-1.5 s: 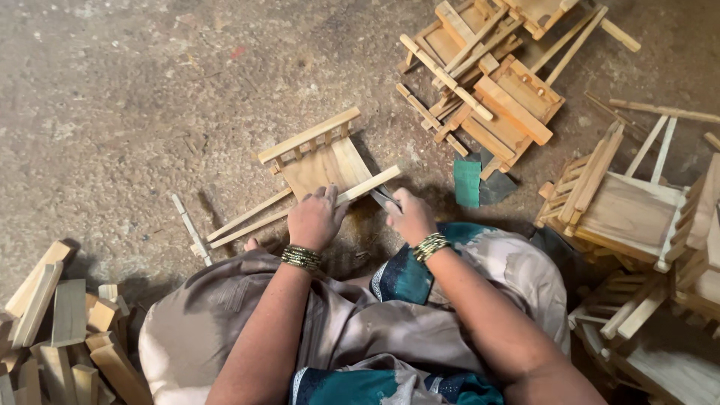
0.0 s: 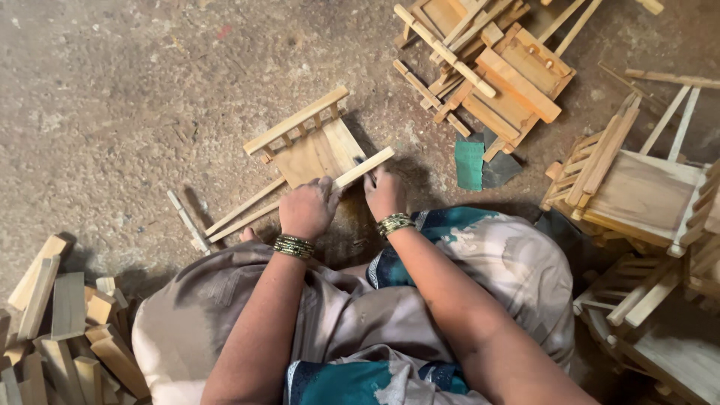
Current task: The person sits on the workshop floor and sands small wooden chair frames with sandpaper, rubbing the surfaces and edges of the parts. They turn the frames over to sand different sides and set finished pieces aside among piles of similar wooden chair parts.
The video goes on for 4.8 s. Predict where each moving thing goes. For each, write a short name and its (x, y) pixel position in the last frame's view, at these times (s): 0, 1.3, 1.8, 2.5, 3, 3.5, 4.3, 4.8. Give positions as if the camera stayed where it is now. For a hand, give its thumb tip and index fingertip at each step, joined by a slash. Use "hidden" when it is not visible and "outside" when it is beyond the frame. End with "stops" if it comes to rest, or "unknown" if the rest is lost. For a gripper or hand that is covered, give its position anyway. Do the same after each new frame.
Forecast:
small grey sandpaper block: (363, 169) (363, 171) (367, 181) (355, 177) (363, 185) (356, 188) (355, 169) (355, 173)
right hand: (363, 177)/(374, 180) (358, 174)/(369, 178) (364, 185)/(373, 189) (362, 185)/(365, 178) (359, 181)/(365, 182) (350, 184)/(353, 189) (354, 172)/(363, 170) (356, 176)/(363, 170)

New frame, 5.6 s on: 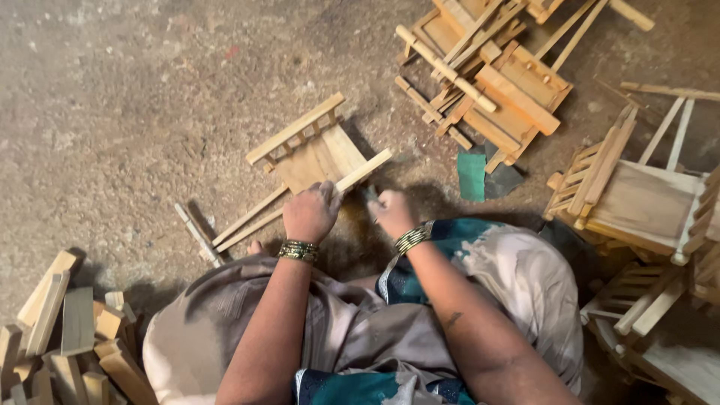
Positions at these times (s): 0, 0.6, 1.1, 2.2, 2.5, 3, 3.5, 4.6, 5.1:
small grey sandpaper block: (370, 196) (356, 201) (345, 211) (346, 202) (347, 209) (349, 208) (350, 212) (342, 217) (332, 209)
right hand: (371, 203)/(379, 209) (353, 207)/(364, 204) (343, 214)/(350, 201) (347, 203)/(351, 200) (338, 212)/(341, 211) (338, 212)/(343, 208) (341, 213)/(347, 211) (336, 218)/(345, 215) (324, 210)/(333, 216)

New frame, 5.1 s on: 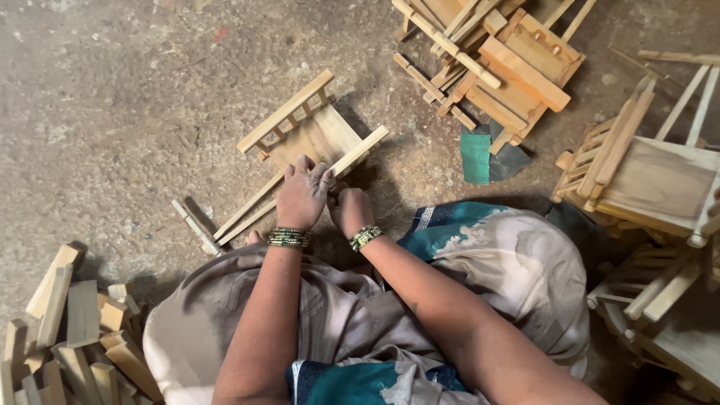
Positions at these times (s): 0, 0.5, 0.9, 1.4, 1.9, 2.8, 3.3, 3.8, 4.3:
small wooden chair-like frame with long T-shaped handle: (313, 142) (311, 143) (310, 142) (310, 142) (320, 141) (341, 153) (348, 148) stops
small grey sandpaper block: (334, 195) (330, 199) (328, 200) (360, 188) (399, 174) (421, 151) hidden hidden hidden
left hand: (332, 174)/(328, 174) (328, 177)/(325, 178) (325, 175)/(322, 178) (323, 172)/(321, 168) (334, 178)/(332, 168) (311, 210)/(305, 189) (342, 192)/(339, 186) (341, 188)/(338, 183) (350, 182)/(344, 178)
right hand: (326, 197)/(336, 202) (317, 201)/(328, 203) (321, 200)/(329, 198) (322, 210)/(325, 209) (405, 194)/(405, 151) (418, 156)/(419, 147) (407, 162)/(406, 131) (399, 166)/(390, 135) (400, 162)/(388, 132)

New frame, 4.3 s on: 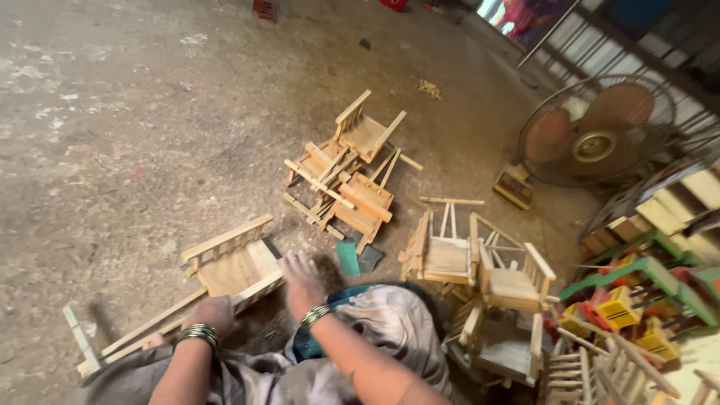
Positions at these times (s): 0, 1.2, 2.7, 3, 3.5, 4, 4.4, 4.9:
small wooden chair-like frame with long T-shaped handle: (234, 270) (244, 272) (217, 280) (208, 284) (222, 285) (219, 283) (212, 287) (214, 288)
small grey sandpaper block: hidden hidden (271, 296) (290, 267) (244, 291) (251, 289) (257, 288) hidden
left hand: (239, 307)/(231, 306) (241, 309)/(235, 312) (189, 234)/(191, 228) (184, 243)/(184, 230) (202, 245)/(197, 235) (198, 248)/(196, 239) (191, 250)/(191, 247) (198, 250)/(200, 250)
right hand: (288, 279)/(276, 254) (264, 318)/(247, 294) (261, 308)/(259, 283) (295, 269)/(291, 250) (237, 297)/(244, 290) (253, 280)/(252, 280) (258, 267)/(250, 286) (226, 227)/(228, 240)

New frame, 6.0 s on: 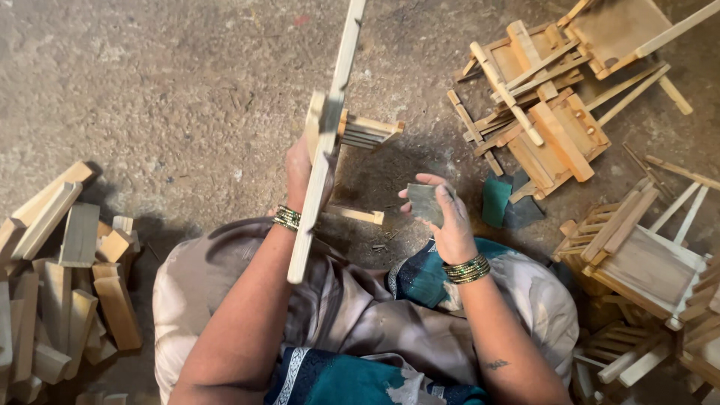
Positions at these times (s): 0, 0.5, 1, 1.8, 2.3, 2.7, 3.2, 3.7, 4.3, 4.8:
small wooden chair-like frame with long T-shaped handle: (338, 169) (341, 170) (343, 175) (367, 169) (373, 184) (372, 188) (357, 184) (360, 184) (366, 187) (356, 181)
small grey sandpaper block: (425, 202) (409, 218) (432, 204) (446, 207) (449, 199) (439, 197) (450, 184) (377, 226) (383, 238) (368, 251)
left hand: (326, 142)/(326, 140) (314, 135)/(319, 132) (255, 128)/(261, 136) (299, 121)/(287, 115) (305, 128)/(311, 140) (321, 136)/(330, 148) (342, 142)/(346, 142) (357, 156)/(357, 141) (369, 162)/(374, 149) (350, 151)/(342, 146)
right hand: (441, 189)/(419, 180) (389, 217)/(384, 208) (413, 204)/(413, 190) (456, 180)/(440, 177) (462, 171)/(447, 171) (433, 188)/(428, 184) (448, 184)/(447, 172) (390, 234)/(373, 220) (393, 236)/(381, 222) (384, 254)/(368, 239)

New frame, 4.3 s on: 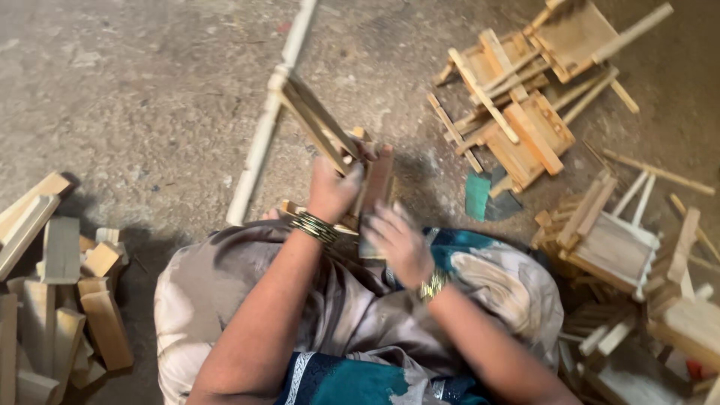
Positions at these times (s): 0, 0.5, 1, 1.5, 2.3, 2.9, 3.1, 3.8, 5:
small wooden chair-like frame with long T-shaped handle: (353, 189) (343, 184) (340, 182) (331, 182) (321, 182) (321, 186) (320, 186) (337, 184) (347, 193)
small grey sandpaper block: (371, 239) (358, 252) (353, 223) (348, 219) (358, 165) (360, 172) (346, 204) (334, 235) hidden
left hand: (355, 165)/(360, 152) (335, 154)/(328, 149) (323, 154)/(313, 147) (308, 152)/(301, 145) (292, 151)/(285, 144) (291, 154)/(285, 147) (289, 151)/(282, 142) (315, 157)/(309, 149) (343, 157)/(339, 150)
right hand: (380, 235)/(368, 223) (374, 253)/(358, 240) (366, 241)/(349, 225) (355, 224)/(349, 212) (361, 162)/(359, 164) (376, 175)/(362, 170) (359, 196)/(352, 204) (346, 217)/(340, 224) (374, 187)/(369, 191)

